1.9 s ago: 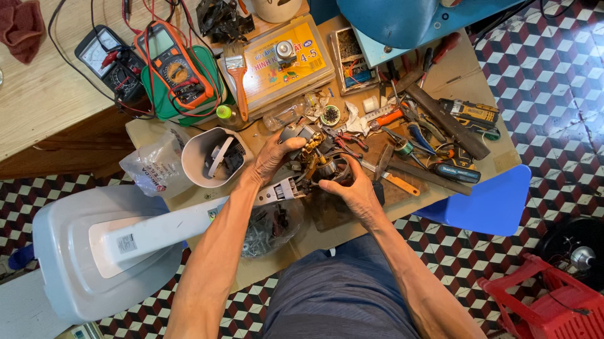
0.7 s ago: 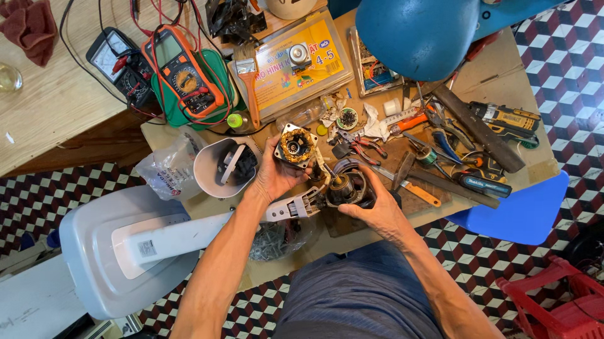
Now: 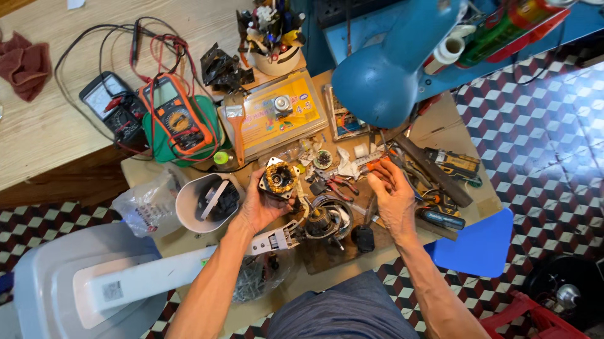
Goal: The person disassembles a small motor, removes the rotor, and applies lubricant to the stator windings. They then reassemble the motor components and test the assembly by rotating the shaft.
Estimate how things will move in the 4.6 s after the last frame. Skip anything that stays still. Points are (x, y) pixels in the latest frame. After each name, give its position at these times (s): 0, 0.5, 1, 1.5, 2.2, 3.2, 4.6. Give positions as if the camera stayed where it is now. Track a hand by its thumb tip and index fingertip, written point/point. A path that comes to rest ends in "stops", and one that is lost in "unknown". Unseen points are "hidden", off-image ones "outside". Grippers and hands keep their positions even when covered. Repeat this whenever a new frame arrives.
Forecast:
motor stator with copper windings: (279, 179) (277, 181) (287, 179) (288, 185) hidden (296, 181) (293, 179)
clear oil bottle with green cap: (225, 160) (225, 160) (225, 160) (225, 160) (217, 171) (341, 201) (316, 187)
left hand: (262, 166)/(291, 180) (258, 168)/(287, 182) (264, 169)/(291, 177) (263, 166)/(288, 179) (276, 178)/(296, 189) (276, 169)/(302, 179) (276, 167)/(299, 181)
right hand: (374, 177)/(384, 161) (394, 158)/(402, 143) (370, 171)/(378, 148) (240, 180)/(232, 154) (201, 175)/(200, 162) (345, 218)/(350, 187) (324, 197)/(329, 182)

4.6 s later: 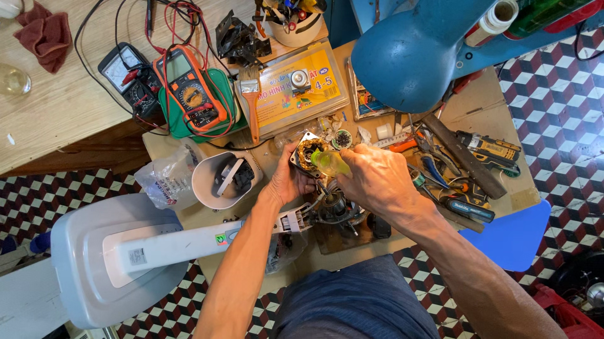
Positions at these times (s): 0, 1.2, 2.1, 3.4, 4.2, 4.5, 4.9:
clear oil bottle with green cap: (333, 165) (330, 166) (328, 160) (329, 164) (328, 160) (332, 163) (385, 204)
right hand: (341, 176)/(348, 161) (341, 173)/(341, 160) (340, 169)/(346, 157) (339, 174)/(348, 162) (332, 171)/(346, 162) (337, 171)/(348, 160) (397, 218)/(398, 195)

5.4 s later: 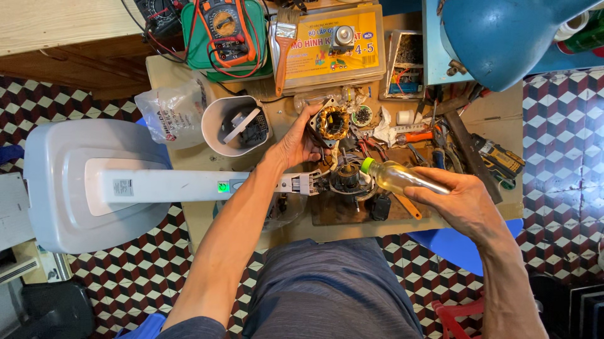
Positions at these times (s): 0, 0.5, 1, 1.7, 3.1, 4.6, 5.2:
clear oil bottle with green cap: (404, 179) (405, 182) (409, 181) (508, 188) (385, 39) (379, 45) (413, 196)
right hand: (411, 192)/(412, 173) (414, 195)/(416, 175) (418, 196)/(420, 178) (526, 201)/(497, 175) (424, 158)/(418, 153) (367, 54)/(393, 22) (417, 196)/(420, 175)

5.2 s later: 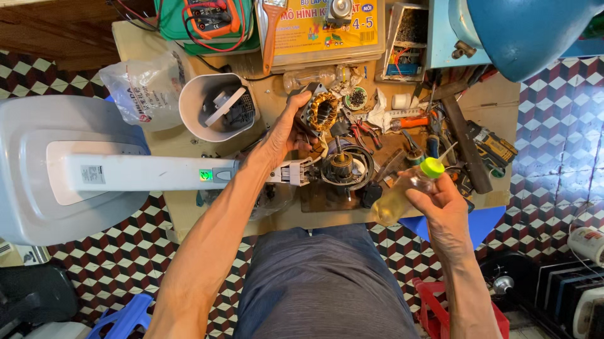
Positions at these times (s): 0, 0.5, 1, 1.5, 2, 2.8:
clear oil bottle with green cap: (406, 192) (397, 198) (434, 152) (411, 144) (406, 157) (406, 157)
right hand: (411, 192)/(414, 168) (389, 184)/(390, 166) (415, 148)/(435, 139) (396, 146)/(421, 131) (365, 174)/(360, 170) (357, 179)/(352, 161)

